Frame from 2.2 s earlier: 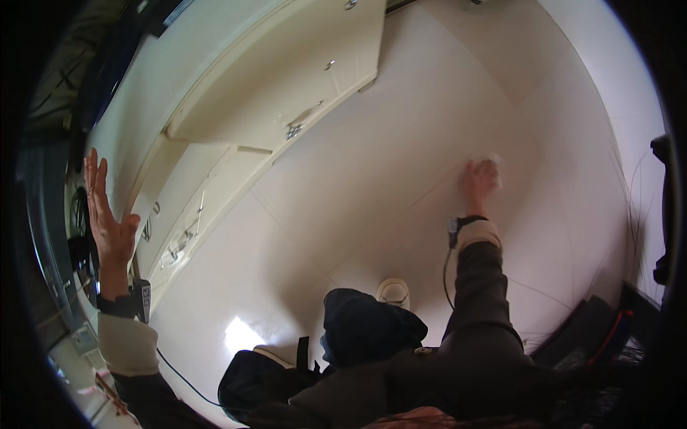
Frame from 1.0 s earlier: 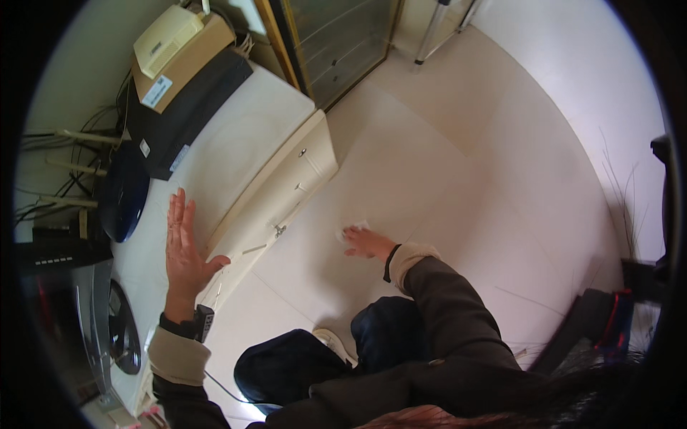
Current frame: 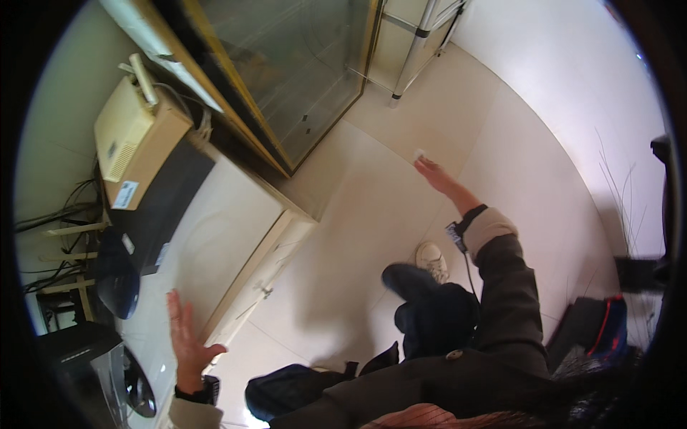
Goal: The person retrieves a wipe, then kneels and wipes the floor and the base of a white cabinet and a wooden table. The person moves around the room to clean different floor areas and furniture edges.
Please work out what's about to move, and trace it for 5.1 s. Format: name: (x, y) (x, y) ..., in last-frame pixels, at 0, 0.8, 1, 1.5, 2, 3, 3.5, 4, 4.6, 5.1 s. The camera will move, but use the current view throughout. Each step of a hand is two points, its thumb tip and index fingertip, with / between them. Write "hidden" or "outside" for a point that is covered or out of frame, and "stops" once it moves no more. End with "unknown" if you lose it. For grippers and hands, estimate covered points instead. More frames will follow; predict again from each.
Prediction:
crumpled white wet wipe: (421, 157) (366, 100) (366, 103) (367, 108) (323, 159) (327, 204) (330, 227) (330, 220) (316, 273) (328, 275)
left hand: (232, 350)/(186, 298) (267, 314)/(209, 271) (268, 316)/(210, 273) (274, 305)/(215, 261) (277, 308)/(215, 261) (280, 300)/(217, 256) (278, 290)/(217, 251) (281, 284)/(216, 245) (284, 274)/(218, 234) (288, 276)/(219, 234)
right hand: (415, 163)/(417, 159) (361, 116)/(365, 102) (365, 109)/(364, 105) (360, 122)/(363, 110) (316, 184)/(313, 164) (296, 221)/(283, 220) (348, 241)/(332, 237) (344, 231)/(331, 225) (339, 279)/(321, 268) (304, 272)/(295, 254)

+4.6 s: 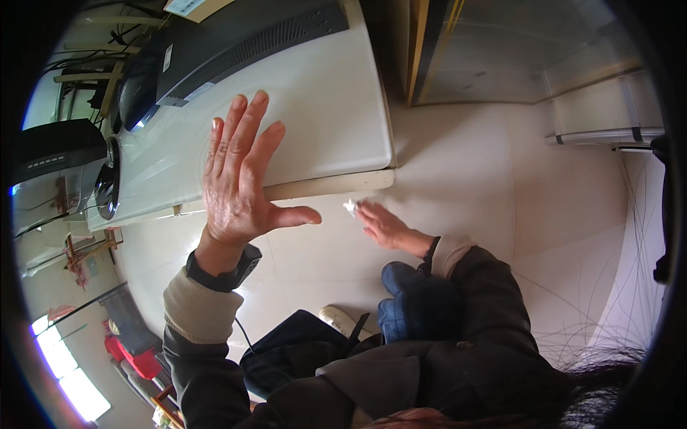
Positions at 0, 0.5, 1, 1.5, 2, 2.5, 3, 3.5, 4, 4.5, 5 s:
crumpled white wet wipe: (353, 207) (362, 218) (370, 230) (378, 241) (401, 256) (395, 188) (448, 143) (495, 116) hidden hidden hidden
left hand: (324, 221)/(283, 118) (327, 231)/(285, 120) (328, 227)/(287, 120) (329, 213)/(285, 115) (321, 210)/(279, 118) (301, 213)/(262, 122) (290, 212)/(253, 128) (281, 226)/(243, 140) (286, 220)/(250, 134) (278, 233)/(238, 144) (282, 228)/(245, 140)
right hand: (367, 229)/(361, 206) (343, 195)/(351, 172) (337, 227)/(331, 205) (397, 253)/(385, 239) (400, 266)/(389, 254) (385, 211)/(387, 188) (440, 165)/(439, 145) (475, 122)/(491, 112) (429, 147)/(423, 136) (420, 142)/(423, 124) (367, 144)/(356, 136)

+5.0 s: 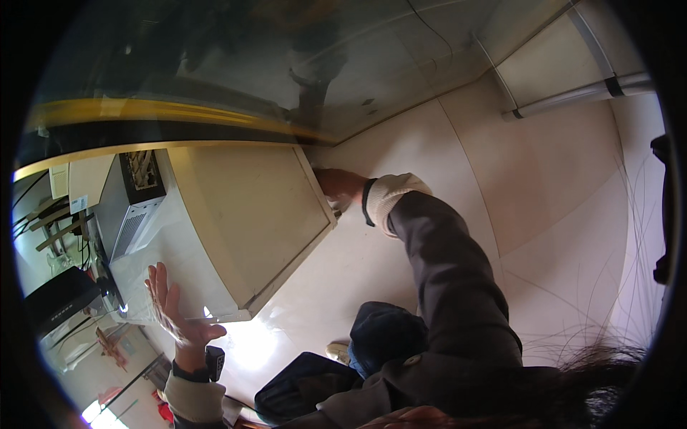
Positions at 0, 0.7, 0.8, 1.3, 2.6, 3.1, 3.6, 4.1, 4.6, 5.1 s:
crumpled white wet wipe: hidden (384, 246) (388, 244) (398, 230) (506, 156) (454, 164) (483, 98) (475, 95) (472, 98) (462, 133)
left hand: (225, 331)/(171, 280) (231, 320)/(175, 273) (232, 319)/(174, 272) (234, 318)/(172, 269) (227, 327)/(170, 279) (226, 323)/(175, 275) (221, 330)/(173, 283) (218, 336)/(168, 288) (220, 335)/(168, 289) (227, 326)/(173, 279)
right hand: (313, 191)/(301, 186) (391, 251)/(383, 249) (392, 245)/(382, 242) (402, 227)/(389, 214) (490, 160)/(516, 155) (437, 203)/(451, 171) (455, 104)/(488, 98) (458, 99)/(489, 77) (460, 105)/(477, 76) (440, 172)/(455, 138)

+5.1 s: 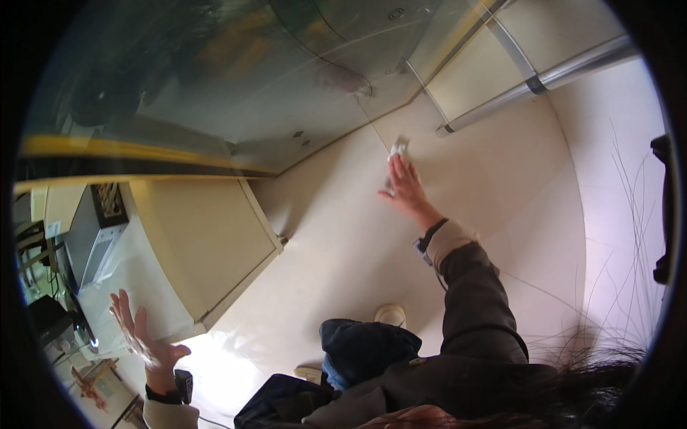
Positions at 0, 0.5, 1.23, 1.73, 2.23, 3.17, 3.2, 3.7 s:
crumpled white wet wipe: (398, 153) (401, 247) (376, 221) (414, 269) (624, 345) (543, 155) (544, 156) (575, 180)
left hand: (190, 349)/(138, 304) (190, 350)/(134, 305) (208, 347)/(133, 293) (208, 336)/(138, 288) (207, 313)/(140, 280) unknown
right hand: (380, 193)/(392, 160) (393, 279)/(400, 248) (379, 247)/(370, 229) (420, 272)/(409, 251) (629, 349)/(634, 318) (544, 153)/(530, 142) (546, 153)/(532, 142) (573, 171)/(563, 163)

